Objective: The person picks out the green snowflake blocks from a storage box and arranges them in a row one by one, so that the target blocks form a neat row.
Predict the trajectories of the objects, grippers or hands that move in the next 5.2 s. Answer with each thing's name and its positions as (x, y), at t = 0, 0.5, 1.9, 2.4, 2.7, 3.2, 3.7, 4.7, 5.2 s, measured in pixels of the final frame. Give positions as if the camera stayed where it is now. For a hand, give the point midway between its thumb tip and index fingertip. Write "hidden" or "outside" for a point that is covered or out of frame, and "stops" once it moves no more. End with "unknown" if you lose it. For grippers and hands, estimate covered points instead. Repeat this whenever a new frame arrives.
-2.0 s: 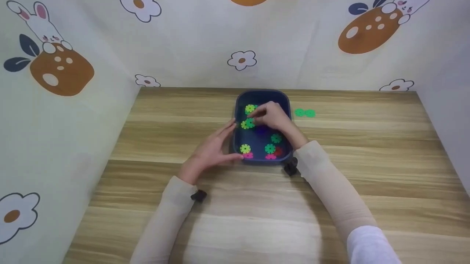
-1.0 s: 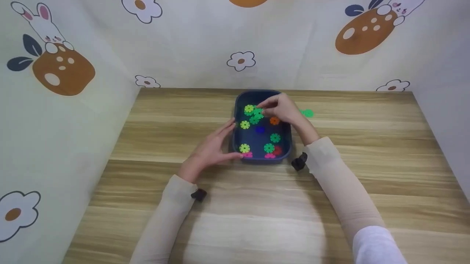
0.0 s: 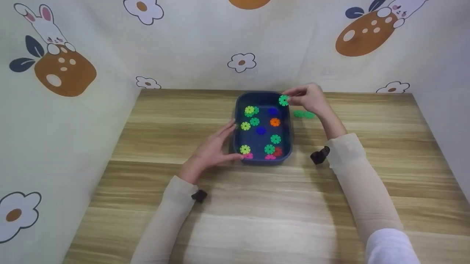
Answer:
green snowflake block: (283, 100) (299, 98) (319, 108) (319, 112) stops
right hand: (283, 100) (300, 97) (319, 106) (320, 111) (320, 113) (321, 113) (321, 111) (316, 104) (306, 102)

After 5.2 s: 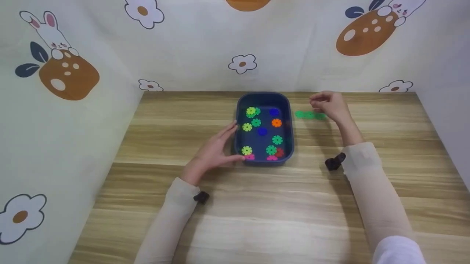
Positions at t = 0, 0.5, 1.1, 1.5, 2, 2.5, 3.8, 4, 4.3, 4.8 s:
right hand: (307, 103) (298, 103) (284, 104) (276, 106) (263, 110) (255, 114) (252, 129) (251, 129) (250, 128) (249, 123)

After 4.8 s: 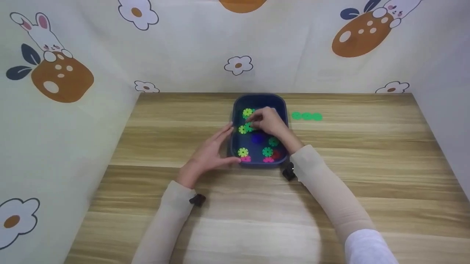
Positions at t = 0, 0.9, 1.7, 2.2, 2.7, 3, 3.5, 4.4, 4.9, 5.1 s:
green snowflake block: (248, 127) (258, 111) (293, 97) (317, 98) (326, 106) (328, 108) (328, 112) (327, 116) stops
right hand: (246, 125) (257, 109) (293, 95) (317, 96) (326, 103) (328, 107) (328, 110) (327, 114) (329, 111) (330, 110)

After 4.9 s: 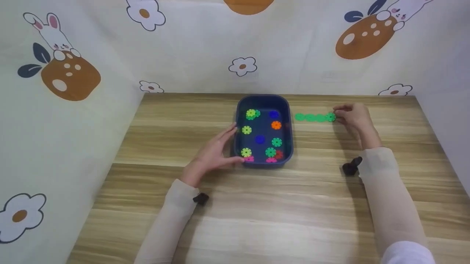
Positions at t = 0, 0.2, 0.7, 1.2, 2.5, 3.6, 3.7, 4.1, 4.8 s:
green snowflake block: (270, 153) (270, 153) (270, 153) (270, 153) (270, 153) (270, 153) (270, 153) (264, 158) (260, 160)
right hand: (332, 113) (333, 112) (329, 109) (322, 108) (291, 111) (263, 151) (265, 153) (263, 157) (260, 160)

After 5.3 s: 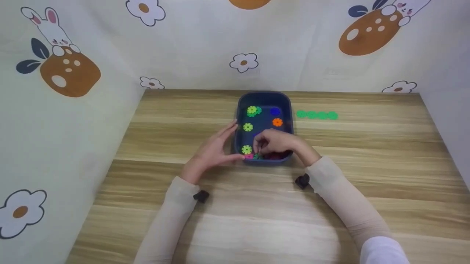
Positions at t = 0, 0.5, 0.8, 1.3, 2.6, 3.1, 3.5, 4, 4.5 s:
green snowflake block: (258, 156) (256, 151) (257, 146) (265, 132) (326, 105) (341, 108) (345, 115) stops
right hand: (256, 156) (254, 148) (256, 143) (265, 130) (327, 104) (343, 109) (344, 114) (345, 113) (343, 110)

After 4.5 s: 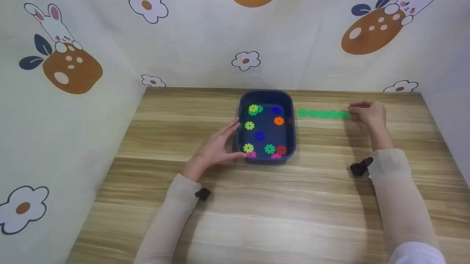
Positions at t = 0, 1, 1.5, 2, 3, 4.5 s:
right hand: (345, 109) (325, 101) (309, 104) (288, 112) (259, 132) (255, 158)

